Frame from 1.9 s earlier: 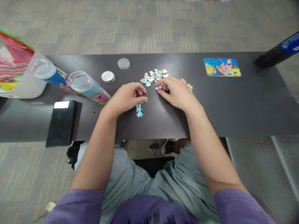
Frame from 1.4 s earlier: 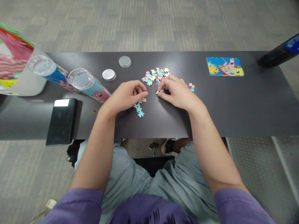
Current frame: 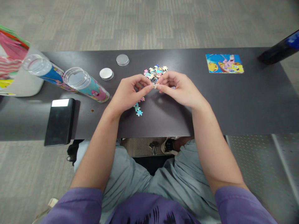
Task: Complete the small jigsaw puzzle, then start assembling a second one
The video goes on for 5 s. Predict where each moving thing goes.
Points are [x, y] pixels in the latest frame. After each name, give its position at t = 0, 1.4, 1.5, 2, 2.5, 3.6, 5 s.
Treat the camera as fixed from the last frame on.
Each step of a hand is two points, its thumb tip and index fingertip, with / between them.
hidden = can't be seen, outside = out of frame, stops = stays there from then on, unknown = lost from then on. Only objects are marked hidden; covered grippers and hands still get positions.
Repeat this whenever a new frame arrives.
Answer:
red and white puzzle piece: [156, 86] [143, 106] stops
yellow and purple puzzle piece: hidden [142, 78] [143, 80] [157, 91] [167, 93] [180, 94] hidden
teal puzzle piece: hidden hidden hidden hidden [147, 81] [148, 82] [138, 93]
left hand: [162, 87]/[152, 88] [150, 80]/[141, 82] [151, 81]/[143, 83] [157, 90]/[154, 94] [143, 87]/[145, 82] [145, 86]/[146, 82] [144, 94]/[139, 88]
right hand: [151, 91]/[157, 86] [147, 106]/[149, 107] [148, 100]/[152, 101] [148, 87]/[156, 86] [165, 90]/[170, 87] [177, 90]/[174, 88] [151, 94]/[145, 89]

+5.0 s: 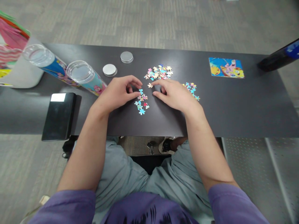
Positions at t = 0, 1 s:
tan puzzle piece: [150, 85] [151, 92]
left hand: [148, 92]/[142, 87] [141, 80]/[145, 74]
right hand: [154, 93]/[148, 88] [156, 95]/[153, 96]

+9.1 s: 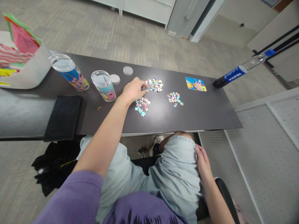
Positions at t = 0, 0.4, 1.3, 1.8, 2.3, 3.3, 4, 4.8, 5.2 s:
pale multicolored puzzle piece: [147, 89] [145, 97] hidden hidden hidden hidden hidden hidden hidden
light blue puzzle piece: hidden hidden [151, 90] [151, 90] [150, 93] [149, 99] [148, 103] stops
turquoise puzzle piece: hidden hidden hidden hidden [148, 90] [144, 92] [146, 97] [146, 100] [146, 100]
cream patterned puzzle piece: hidden hidden hidden hidden hidden [147, 88] [147, 88] [146, 97] [146, 97]
left hand: [145, 91]/[147, 90] [142, 96]/[145, 97] [145, 90]/[147, 90] [149, 91]/[149, 90] [147, 90]/[150, 89] [142, 94]/[143, 91] [144, 97]/[144, 95] [142, 90]/[146, 86] [144, 90]/[146, 86]
right hand: [197, 140]/[196, 142] [187, 103]/[186, 105] [152, 90]/[152, 89] [154, 90]/[152, 89] [151, 93]/[150, 91] [151, 98]/[149, 98] [151, 90]/[148, 89] [156, 87]/[152, 86] [156, 87]/[153, 86]

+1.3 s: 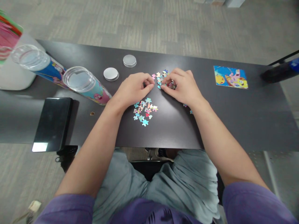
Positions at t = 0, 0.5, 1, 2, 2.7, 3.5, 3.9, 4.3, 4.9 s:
light blue puzzle piece: [159, 86] [159, 86] [158, 91] [157, 99] [155, 104] [155, 104] [155, 104] [155, 104] hidden
turquoise puzzle piece: hidden hidden [156, 86] [150, 89] [152, 96] [152, 101] [152, 101] [152, 101] hidden
cream patterned puzzle piece: hidden hidden hidden [155, 84] [155, 84] [153, 96] [153, 96] [153, 96] hidden
pink puzzle piece: [154, 77] [154, 77] [154, 77] [154, 77] [154, 77] [153, 80] [153, 83] [154, 83] [176, 102]
left hand: [151, 87]/[154, 86] [157, 89]/[157, 87] [155, 87]/[158, 85] [147, 92]/[150, 88] [150, 96]/[150, 93] [147, 87]/[154, 81] [150, 87]/[153, 81] [151, 86]/[153, 84] [175, 100]/[178, 98]
right hand: [161, 86]/[161, 85] [164, 86]/[162, 85] [159, 91]/[159, 89] [159, 99]/[157, 98] [159, 88]/[155, 86] [166, 84]/[161, 82] [167, 83]/[163, 81] [170, 80]/[169, 76] [176, 70]/[171, 69]

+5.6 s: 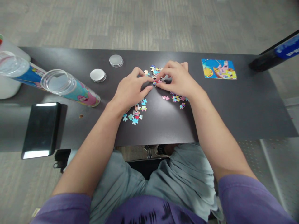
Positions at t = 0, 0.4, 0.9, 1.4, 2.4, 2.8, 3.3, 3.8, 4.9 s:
red striped puzzle piece: [155, 83] [154, 85] [151, 88] [148, 102] [149, 109] stops
red and blue puzzle piece: hidden hidden hidden [153, 87] [151, 98] [145, 101] stops
pale lilac puzzle piece: hidden hidden hidden hidden [156, 86] [156, 87] [153, 92] [163, 99] [168, 102]
left hand: [150, 88]/[154, 83] [151, 89]/[152, 85] [149, 92]/[150, 88] [148, 106]/[149, 101] [150, 96]/[147, 94] [145, 100]/[143, 95] [147, 92]/[150, 90] [159, 103]/[161, 101] [156, 97]/[157, 96]
right hand: [156, 84]/[155, 83] [156, 87]/[156, 85] [156, 86]/[155, 84] [153, 88]/[155, 89] [158, 82]/[157, 82] [158, 85]/[157, 85] [157, 83]/[157, 84] [157, 75]/[157, 80] [159, 78]/[160, 79]

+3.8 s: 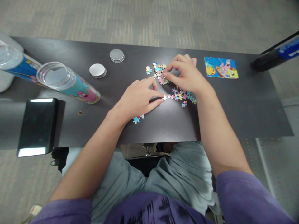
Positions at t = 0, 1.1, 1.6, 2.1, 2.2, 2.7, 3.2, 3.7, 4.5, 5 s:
pale pink puzzle piece: hidden [161, 92] [169, 94] stops
yellow patterned puzzle piece: hidden [164, 81] [164, 81] [163, 82] [163, 82] [158, 85] [152, 93] [145, 94] [145, 94] hidden
pale green puzzle piece: hidden hidden hidden hidden hidden hidden [162, 82] [162, 82] [155, 86] [152, 100]
left hand: [161, 101]/[162, 99] [158, 95]/[159, 94] [159, 95]/[161, 89] [147, 85]/[148, 82] [147, 85]/[149, 83] [151, 91]/[151, 85] [150, 89]/[151, 87] [143, 86]/[144, 82] [142, 85]/[143, 83] [150, 96]/[151, 86]
right hand: [160, 72]/[160, 77] [162, 75]/[162, 76] [163, 73]/[165, 76] [164, 85]/[165, 81] [165, 85]/[166, 81] [157, 84]/[159, 80] [159, 82]/[163, 80] [162, 85]/[162, 81] [157, 84]/[158, 84] [159, 76]/[163, 76]

